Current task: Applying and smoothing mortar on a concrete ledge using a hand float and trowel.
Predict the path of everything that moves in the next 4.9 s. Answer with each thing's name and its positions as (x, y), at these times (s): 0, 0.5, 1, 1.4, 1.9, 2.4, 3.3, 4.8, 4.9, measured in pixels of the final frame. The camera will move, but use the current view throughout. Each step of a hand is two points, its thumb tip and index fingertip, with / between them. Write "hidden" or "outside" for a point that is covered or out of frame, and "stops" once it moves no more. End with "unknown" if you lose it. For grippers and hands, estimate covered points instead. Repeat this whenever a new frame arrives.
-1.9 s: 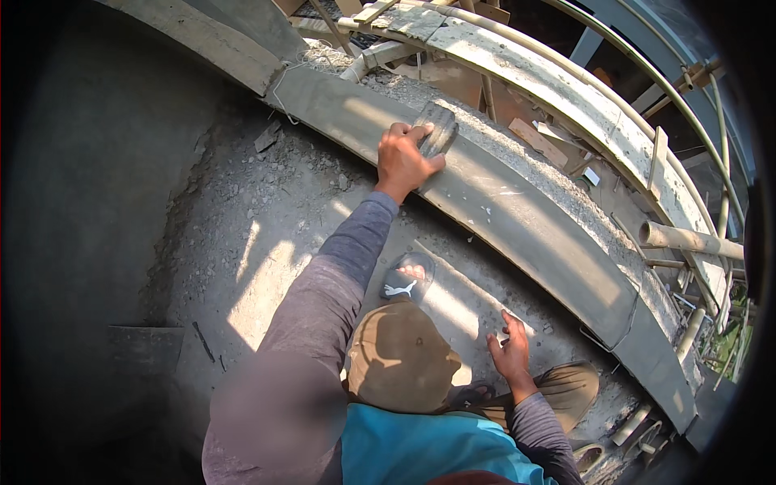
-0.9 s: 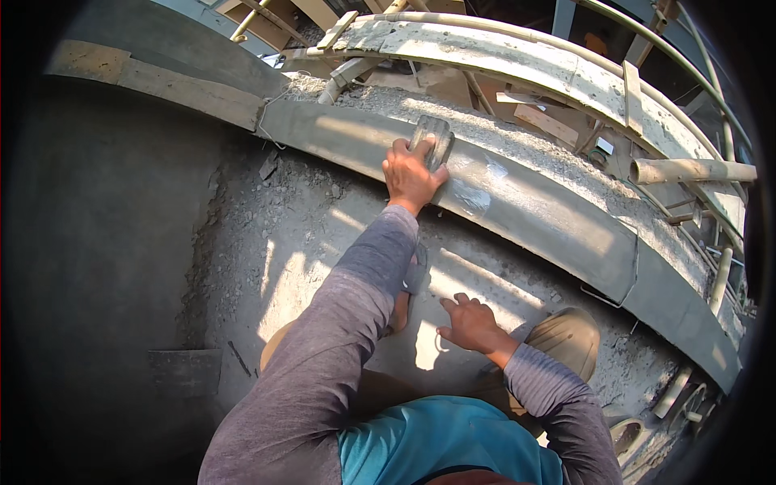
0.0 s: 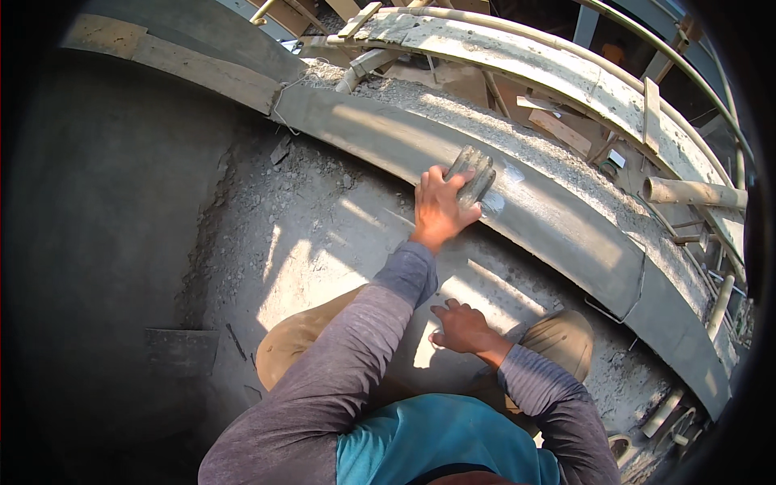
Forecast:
gray ridged hand float: (467, 182) (434, 141) (433, 159) (555, 231) (455, 175) (434, 162) (473, 166) (363, 161) (379, 156)
left hand: (475, 204)/(469, 169) (442, 151)/(429, 126) (448, 164)/(421, 142) (551, 258)/(558, 218) (472, 187)/(448, 157) (456, 169)/(428, 148) (489, 181)/(463, 149) (389, 164)/(364, 148) (395, 164)/(370, 146)

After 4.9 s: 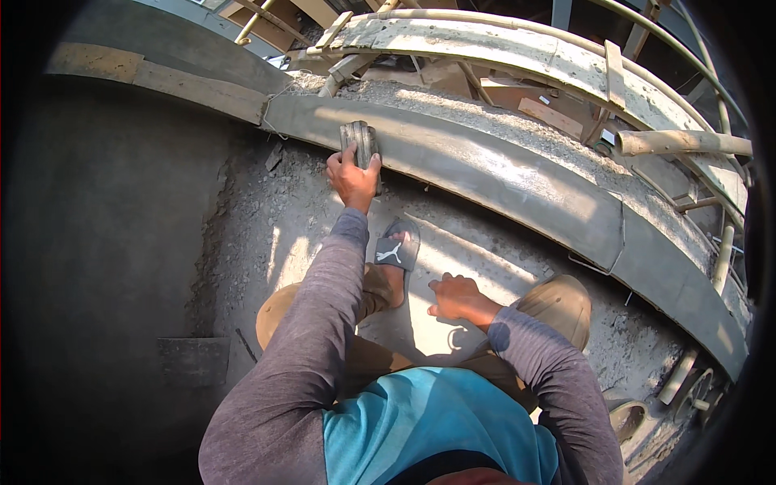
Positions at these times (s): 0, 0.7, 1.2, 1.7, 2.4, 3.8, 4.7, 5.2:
gray ridged hand float: (359, 150) (371, 170) (375, 165) (296, 144) (340, 131) (383, 131) (401, 137) (500, 144)
left hand: (373, 155)/(350, 142) (384, 171)/(363, 158) (391, 176)/(371, 158) (306, 142)/(285, 134) (352, 139)/(332, 125) (396, 137)/(378, 121) (425, 147)/(402, 128) (516, 161)/(498, 137)
right hand: (429, 309)/(434, 285) (418, 313)/(422, 289) (429, 315)/(431, 289) (445, 305)/(447, 282) (476, 307)/(485, 287) (429, 308)/(434, 287) stops

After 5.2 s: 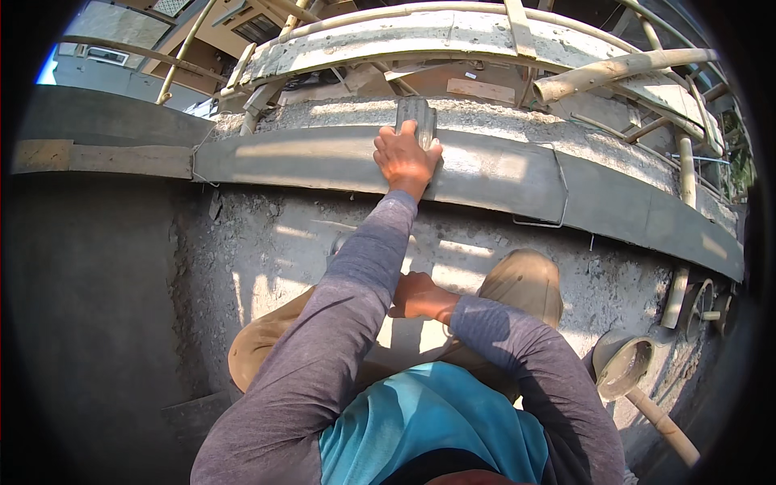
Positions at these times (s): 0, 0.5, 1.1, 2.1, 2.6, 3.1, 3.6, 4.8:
gray ridged hand float: (416, 130) (373, 130) (450, 130) (413, 164) (418, 146) (534, 162) (269, 176) (226, 174)
left hand: (437, 142)/(413, 123) (402, 131)/(376, 119) (469, 141)/(447, 119) (465, 180)/(442, 158) (437, 159)/(413, 142) (540, 187)/(530, 160) (288, 172)/(257, 167) (237, 174)/(223, 166)
right hand: (390, 309)/(393, 289) (395, 313)/(394, 292) (389, 312)/(391, 299) (402, 307)/(401, 297) (399, 308)/(396, 291) (385, 311)/(380, 296) (385, 309)/(387, 288) (415, 338)/(447, 306)

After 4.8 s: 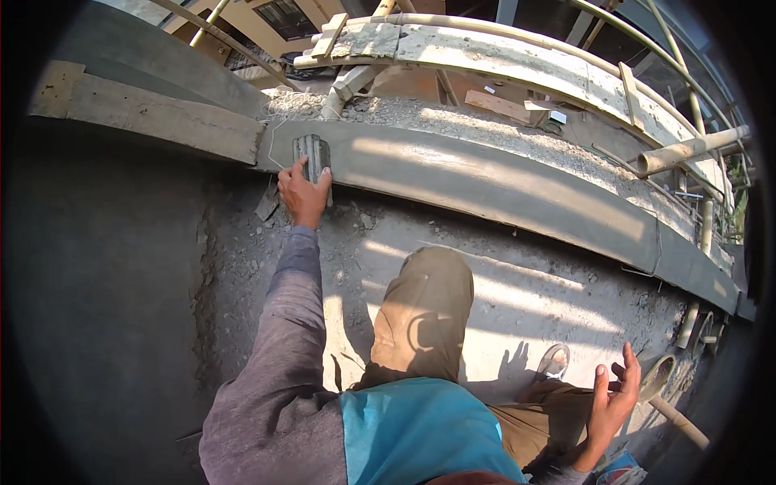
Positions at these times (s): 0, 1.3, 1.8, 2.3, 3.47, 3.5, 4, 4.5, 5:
gray ridged hand float: (313, 165) (316, 156) (341, 161) (343, 157) (424, 151) (438, 147) (478, 150) (503, 158) (540, 177)
left hand: (331, 168)/(309, 153) (338, 157)/(314, 146) (366, 165)/(342, 149) (369, 163)/(347, 145) (460, 173)/(439, 147) (469, 168)/(449, 142) (502, 171)/(486, 143) (526, 185)/(516, 152) (555, 207)/(552, 175)
right hand: (606, 369)/(629, 343) (548, 317)/(563, 270) unknown

